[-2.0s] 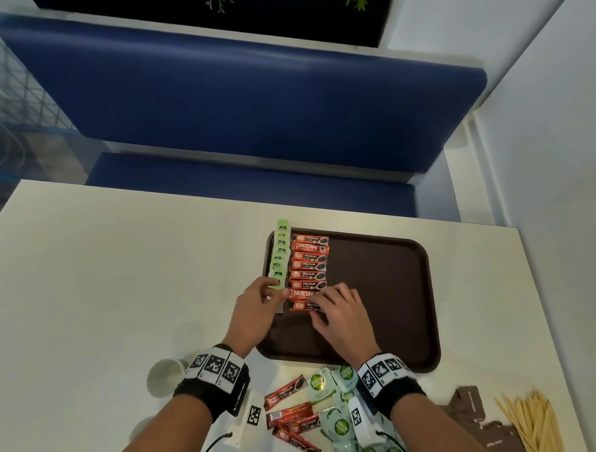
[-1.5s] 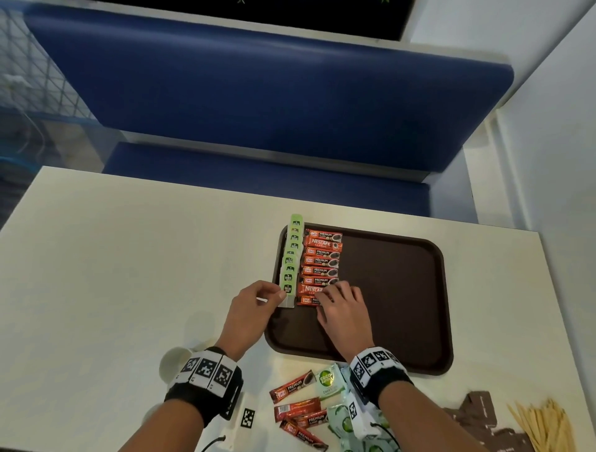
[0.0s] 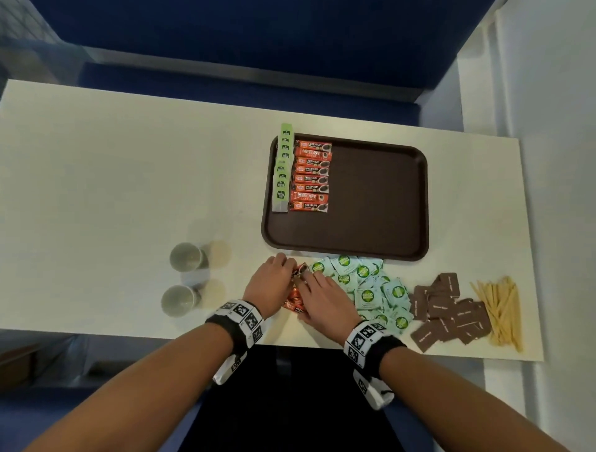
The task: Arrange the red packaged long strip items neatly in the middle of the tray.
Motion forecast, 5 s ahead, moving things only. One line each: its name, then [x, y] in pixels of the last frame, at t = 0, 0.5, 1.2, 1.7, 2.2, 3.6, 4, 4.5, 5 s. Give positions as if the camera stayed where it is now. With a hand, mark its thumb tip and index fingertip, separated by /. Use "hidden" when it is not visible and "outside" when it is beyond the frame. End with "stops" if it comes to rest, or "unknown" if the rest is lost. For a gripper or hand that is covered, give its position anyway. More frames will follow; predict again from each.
red coffee stick sachet: [294, 307] [287, 306] [281, 285] [340, 219] [358, 200] [325, 220] [310, 215] [306, 215] [304, 215]
red coffee stick sachet: [297, 277] [290, 277] [267, 235] [316, 239] [324, 224] [292, 204] [261, 208] [255, 203] [253, 206]
left hand: [288, 280]/[291, 268] [284, 280]/[284, 276] [268, 235]/[271, 243] [335, 223]/[335, 231] [329, 200]/[339, 205] [309, 206]/[306, 210] [280, 204]/[277, 221] [274, 200]/[267, 216] [269, 204]/[260, 221]
right hand: [299, 316]/[301, 282] [305, 295]/[300, 289] [296, 284]/[291, 284] [321, 231]/[314, 224] [341, 211]/[333, 207] [323, 225]/[326, 214] [314, 221]/[317, 211] [312, 220]/[314, 209] [311, 220]/[313, 208]

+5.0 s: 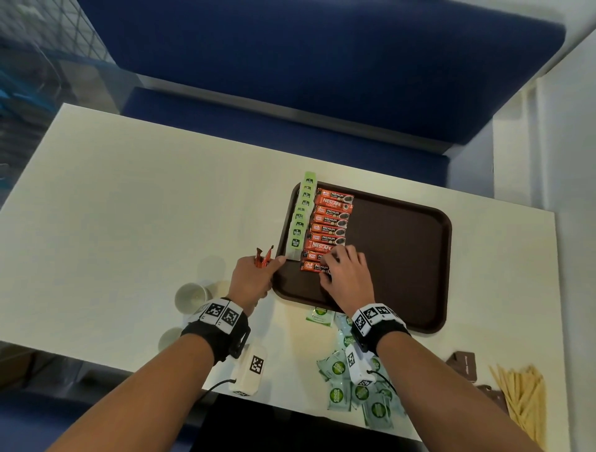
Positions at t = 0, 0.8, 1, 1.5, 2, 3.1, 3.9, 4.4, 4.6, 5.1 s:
red coffee stick sachet: hidden [319, 258] [325, 263] [324, 270] [325, 287] [314, 279] stops
red coffee stick sachet: [264, 257] [299, 263] [286, 250] [289, 264] [293, 258] [264, 270] [264, 269] [268, 261] [288, 269] [304, 250]
left hand: [282, 256]/[270, 274] [322, 266]/[324, 267] [311, 253]/[309, 253] [310, 268]/[308, 273] [315, 262]/[308, 271] [280, 271]/[282, 276] [281, 269]/[282, 276] [283, 263]/[285, 272] [300, 262]/[306, 257] [318, 249]/[329, 249]
right hand: [323, 274]/[327, 261] [333, 252]/[332, 246] [338, 262]/[339, 260] [332, 275]/[337, 257] [321, 268]/[319, 264] [316, 286]/[321, 276] [316, 284]/[321, 273] [317, 279]/[321, 268] [328, 273]/[327, 269] [321, 275]/[328, 267]

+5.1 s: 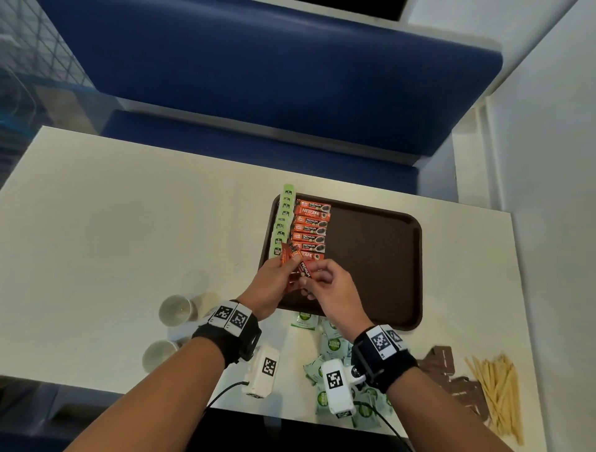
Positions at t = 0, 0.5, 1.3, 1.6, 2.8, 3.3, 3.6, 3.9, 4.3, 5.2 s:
red coffee stick sachet: [304, 270] [310, 277] [296, 293] stops
red coffee stick sachet: [285, 256] [278, 261] [263, 276] [275, 282] [268, 277] [266, 275] [279, 263] [290, 255] [298, 263] [304, 267]
left hand: [298, 254]/[308, 254] [293, 264]/[296, 273] [272, 283]/[274, 290] [274, 296]/[281, 295] [271, 288]/[282, 285] [276, 280]/[282, 283] [282, 240]/[297, 247] [297, 234]/[308, 234] [295, 245]/[315, 252] [300, 265]/[297, 269]
right hand: [302, 279]/[308, 271] [305, 284]/[310, 274] [301, 297]/[304, 283] [332, 294]/[331, 283] [331, 292]/[330, 281] [330, 291]/[329, 279] [316, 276]/[317, 272] [293, 276]/[303, 260] [306, 276]/[305, 271] [308, 279]/[308, 275]

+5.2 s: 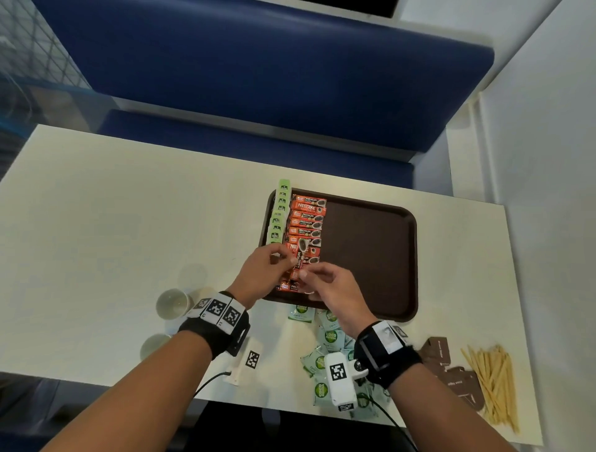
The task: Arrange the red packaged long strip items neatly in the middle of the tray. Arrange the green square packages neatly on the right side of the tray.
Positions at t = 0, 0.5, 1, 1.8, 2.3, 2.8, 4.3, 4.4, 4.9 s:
red coffee stick sachet: [299, 258] [299, 286] [296, 293] [297, 293] [299, 298] stops
bunch of green square packets: hidden hidden hidden hidden [302, 312] [302, 312] [314, 319] [318, 317] [310, 315]
left hand: [296, 256]/[293, 261] [281, 284]/[281, 278] [275, 289]/[274, 283] [271, 286]/[272, 282] [289, 303]/[293, 303] [295, 337]/[302, 311] [326, 317]/[314, 312] [327, 315]/[310, 311] [309, 317]/[297, 310]
right hand: [304, 270]/[304, 267] [315, 291]/[314, 288] [310, 297]/[309, 292] [321, 291]/[319, 286] [365, 299]/[364, 296] [372, 340]/[373, 332] [342, 332]/[365, 326] [341, 332]/[361, 325] [341, 333]/[356, 331]

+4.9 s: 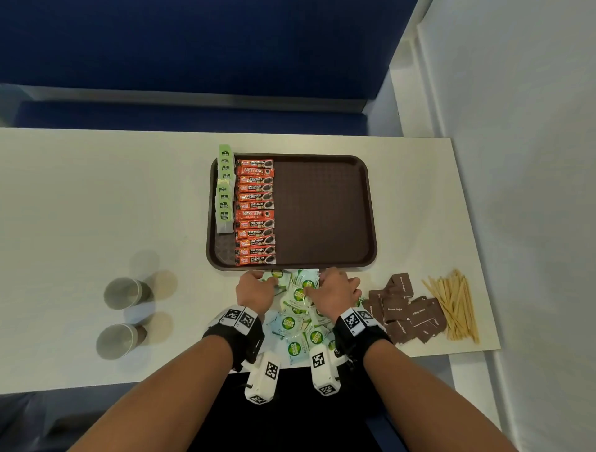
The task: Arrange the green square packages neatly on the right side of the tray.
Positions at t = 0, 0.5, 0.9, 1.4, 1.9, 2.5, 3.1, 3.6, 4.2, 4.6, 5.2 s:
bunch of green square packets: [277, 278] [271, 290] [268, 291] [275, 273] [311, 258] [285, 270] [275, 264] [265, 262] [267, 266] [290, 254] [293, 246]
handful of green square packets: [309, 281] [303, 283] [294, 286] [315, 264] [321, 270] hidden hidden hidden hidden hidden hidden
handful of green square packets: hidden hidden [293, 327] [293, 327] [293, 327] [293, 327] [285, 338] [284, 307] [297, 283] [320, 254] [309, 245]
left hand: [273, 279]/[261, 275] [266, 294]/[262, 286] [259, 293]/[263, 282] [267, 276]/[278, 259] [328, 248]/[320, 250] [290, 252]/[287, 256] [280, 245]/[279, 250] [266, 246]/[267, 247] [269, 246]/[271, 250] [292, 232]/[293, 236] [302, 224]/[294, 224]
right hand: [306, 288]/[321, 283] [293, 292]/[317, 281] [290, 293]/[303, 277] [307, 271]/[307, 261] [315, 283]/[320, 262] [283, 300]/[292, 264] [301, 349]/[272, 319] [291, 309]/[275, 301] [291, 290]/[290, 275] [313, 250]/[317, 236] [306, 237]/[306, 224]

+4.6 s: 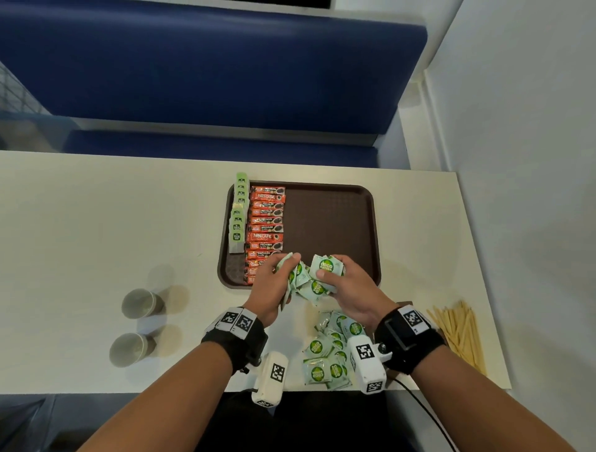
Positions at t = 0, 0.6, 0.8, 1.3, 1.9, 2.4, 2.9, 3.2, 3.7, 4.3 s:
bunch of green square packets: [295, 276] [299, 268] [298, 264] [290, 255] [256, 213] [245, 204] [243, 206] [244, 207] [263, 199] [271, 194]
handful of green square packets: [322, 277] [312, 268] hidden hidden hidden hidden hidden hidden hidden hidden
green square packet: hidden hidden [317, 256] [315, 250] [299, 200] [296, 198] [295, 195] [295, 195] [294, 184] [294, 184]
green square packet: hidden hidden hidden hidden [267, 211] [255, 200] [253, 201] [253, 202] [274, 196] [292, 192]
left hand: [297, 255]/[298, 258] [306, 247]/[299, 247] [306, 247]/[299, 247] [301, 247]/[294, 240] [260, 203]/[254, 200] [247, 192]/[243, 190] [244, 193]/[240, 193] [244, 195]/[240, 194] [266, 186]/[263, 183] [280, 187]/[277, 178]
right hand: [317, 272]/[321, 260] [310, 260]/[310, 248] [315, 257]/[321, 252] [320, 246]/[316, 246] [304, 198]/[309, 195] [298, 202]/[298, 194] [296, 200]/[298, 190] [295, 199]/[298, 190] [291, 181]/[286, 187] [291, 197]/[292, 196]

